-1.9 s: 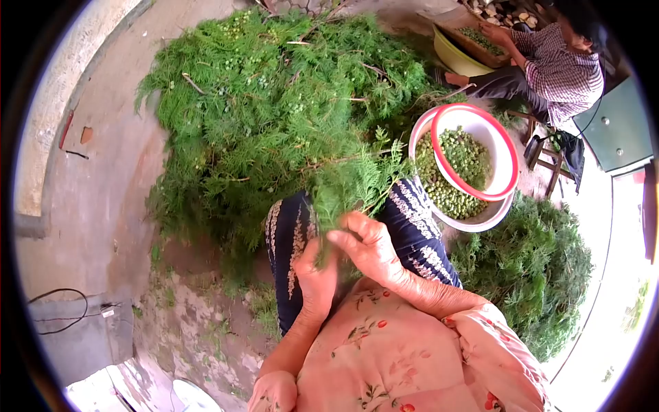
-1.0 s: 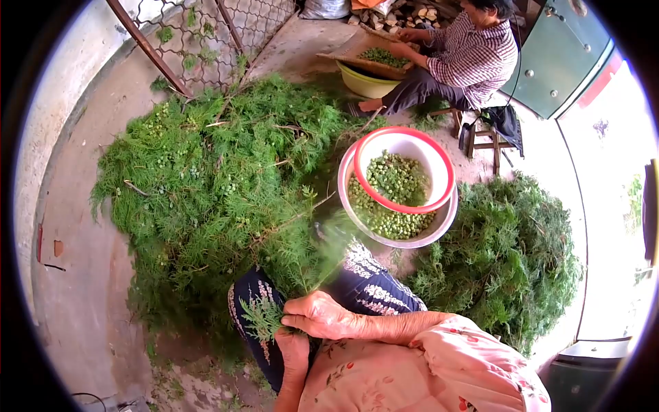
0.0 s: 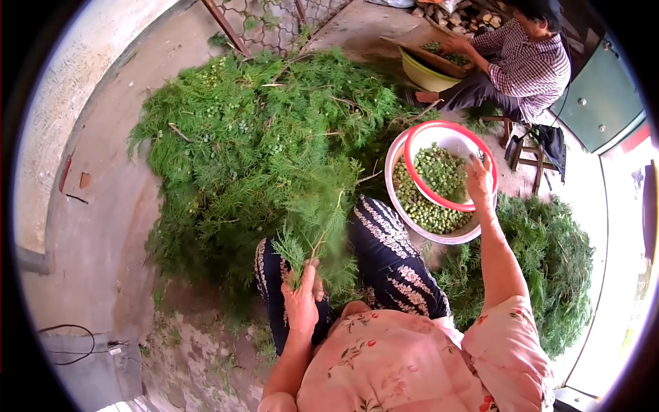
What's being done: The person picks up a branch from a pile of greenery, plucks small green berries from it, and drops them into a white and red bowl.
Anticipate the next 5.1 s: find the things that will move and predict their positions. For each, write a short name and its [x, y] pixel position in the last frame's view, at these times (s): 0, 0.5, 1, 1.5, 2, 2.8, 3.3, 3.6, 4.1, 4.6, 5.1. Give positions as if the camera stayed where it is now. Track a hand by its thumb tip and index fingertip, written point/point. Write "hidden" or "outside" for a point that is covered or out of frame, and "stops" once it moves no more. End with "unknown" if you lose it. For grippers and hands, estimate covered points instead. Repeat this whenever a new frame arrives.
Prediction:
small leafy cypress branch: [320, 221] [317, 225] [316, 247] [314, 274] hidden hidden hidden hidden hidden hidden hidden
large cypress branch with long brown stem: hidden hidden [281, 207] [281, 207] [281, 207] [281, 207] [281, 207] [273, 212] [266, 204] [236, 156] [231, 132]
left hand: [308, 268]/[312, 261] [315, 270]/[322, 268] [317, 287]/[312, 274] [292, 297]/[298, 286] [278, 302]/[283, 295] [320, 285]/[320, 275] [281, 216]/[284, 217] [282, 208]/[282, 199] [275, 206]/[272, 197] [235, 171]/[235, 177] [210, 160]/[209, 159]
right hand: [472, 167]/[474, 155] [492, 159]/[498, 149] [469, 168]/[473, 160] [345, 248]/[337, 246] [473, 251]/[472, 248] [383, 172]/[378, 164] [308, 208]/[312, 205] [310, 209]/[309, 198] [297, 209]/[303, 202] [273, 157]/[272, 148] [263, 152]/[262, 142]

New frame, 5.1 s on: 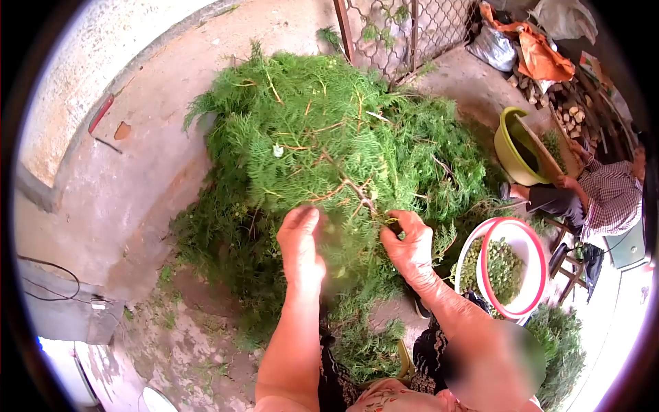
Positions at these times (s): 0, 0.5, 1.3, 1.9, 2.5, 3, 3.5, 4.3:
large cypress branch with long brown stem: [329, 160] [358, 161] [364, 182] [364, 188] [365, 192] [368, 192] [375, 195] [364, 193]
left hand: [316, 209]/[314, 205] [299, 194]/[300, 193] [343, 221]/[343, 213] [361, 212]/[359, 221] [386, 229]/[385, 239] [394, 249]/[391, 264] [312, 198]/[319, 212] [353, 203]/[357, 216]
right hand: [387, 229]/[389, 214] [380, 215]/[383, 212] [385, 218]/[385, 212] [379, 221]/[373, 219] [383, 217]/[381, 225] [384, 224]/[381, 220] [394, 215]/[391, 218] [380, 225]/[378, 219]

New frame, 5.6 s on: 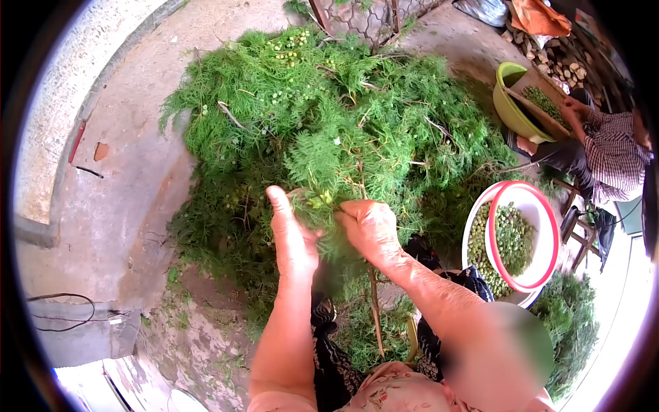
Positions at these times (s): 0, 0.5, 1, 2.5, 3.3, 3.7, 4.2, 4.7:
large cypress branch with long brown stem: [355, 180] [352, 181] [357, 179] [352, 179] [361, 178] [356, 181] [353, 188] [373, 215]
handful of small green berries: hidden hidden hidden [338, 223] [327, 220] [334, 223] [301, 212] hidden
left hand: [279, 184]/[302, 187] [322, 188]/[319, 192] [321, 182]/[331, 183] [315, 189]/[325, 207] [319, 186]/[326, 205] [324, 189]/[331, 210] [277, 189]/[295, 197] [368, 205]/[380, 200]
right hand: [340, 214]/[349, 219] [341, 220]/[340, 220] [350, 215]/[347, 207] [364, 200]/[369, 208] [342, 209]/[338, 212] [348, 206]/[342, 204] [354, 181]/[352, 174] [391, 186]/[357, 193]

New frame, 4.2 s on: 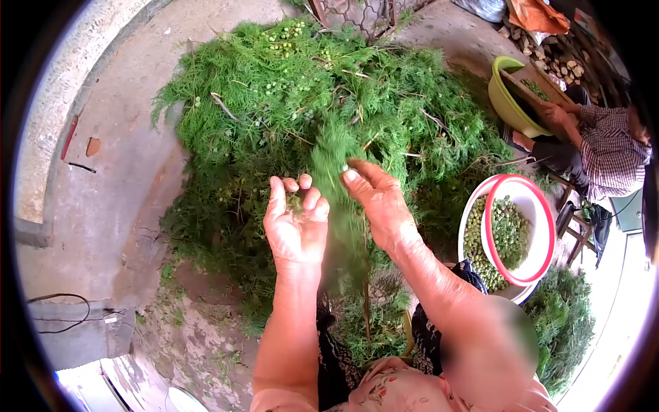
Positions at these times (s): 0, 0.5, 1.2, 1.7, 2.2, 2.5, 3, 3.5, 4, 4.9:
large cypress branch with long brown stem: [348, 180] [368, 208] [368, 208] [368, 208] [368, 208] [368, 208] [368, 208] [375, 208] [379, 220] [479, 214]
handful of small green berries: [295, 203] hidden hidden [491, 186] hidden hidden hidden hidden hidden hidden
left hand: [271, 180]/[289, 187] [366, 195]/[377, 190] [388, 191]/[375, 174] [327, 187]/[332, 183] [360, 255]/[363, 258] [362, 303]/[356, 300] [373, 279]/[369, 283] [381, 273]/[374, 276] [362, 264]/[368, 265] outside
right hand: [350, 171]/[347, 164] [388, 176]/[353, 183] [380, 198]/[361, 203] [496, 166]/[494, 171] [535, 192]/[530, 192] [528, 183]/[521, 180] [527, 183]/[518, 180] [520, 179]/[509, 177] [499, 201]/[491, 197] outside

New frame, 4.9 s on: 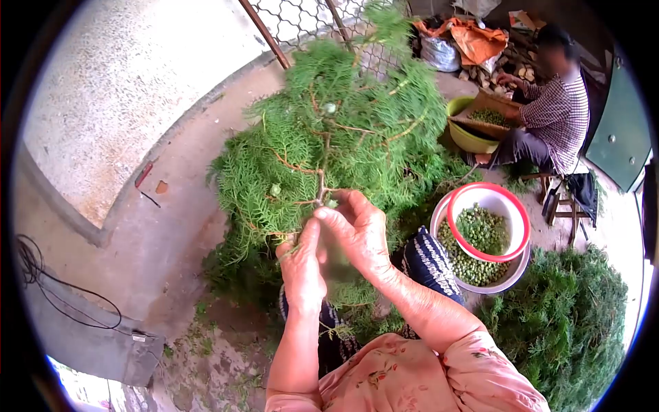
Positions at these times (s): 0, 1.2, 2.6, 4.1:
large cypress branch with long brown stem: [325, 149] [280, 222] [265, 250] [267, 237]
left hand: [313, 221]/[317, 221] [272, 256]/[277, 256] [254, 287]/[256, 292] [259, 287]/[260, 302]
right hand: [323, 209]/[334, 198] [409, 226]/[404, 221] [393, 268]/[393, 268] [370, 306]/[364, 304]

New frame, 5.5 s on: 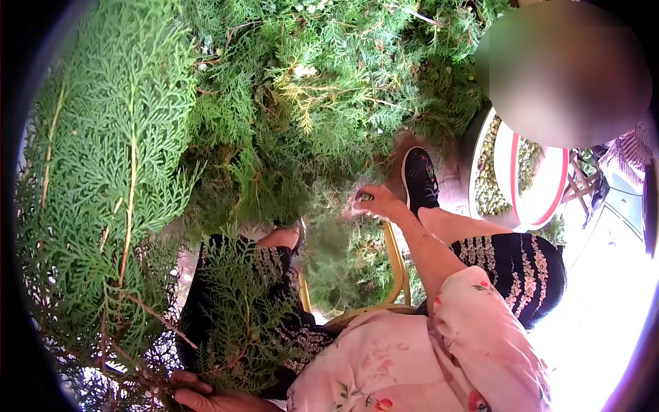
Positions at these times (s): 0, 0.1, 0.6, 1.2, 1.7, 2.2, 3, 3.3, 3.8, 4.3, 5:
large cypress branch with long brown stem: [108, 206] [110, 208] [116, 200] [124, 192] [122, 199] [122, 210] [120, 205] [111, 209] [102, 303] outside hidden
thin wispy cypress sprig: hidden hidden hidden hidden hidden hidden hidden hidden [362, 225] [423, 349] outside
left hand: [170, 388]/[181, 377] [169, 390]/[177, 377] [176, 375]/[181, 378] [177, 393]/[184, 376] [182, 397]/[189, 382] [184, 396]/[190, 385] [179, 391]/[189, 381] [183, 397]/[183, 380] [188, 394]/[203, 388] outside outside
right hand: [355, 205]/[356, 200] [352, 201]/[354, 197] [337, 213]/[333, 207] [543, 138]/[548, 137] [334, 189]/[320, 181] [380, 230]/[376, 227] [354, 200]/[361, 198] [368, 205]/[373, 205] [384, 235]/[382, 232] [454, 347]/[470, 348] outside

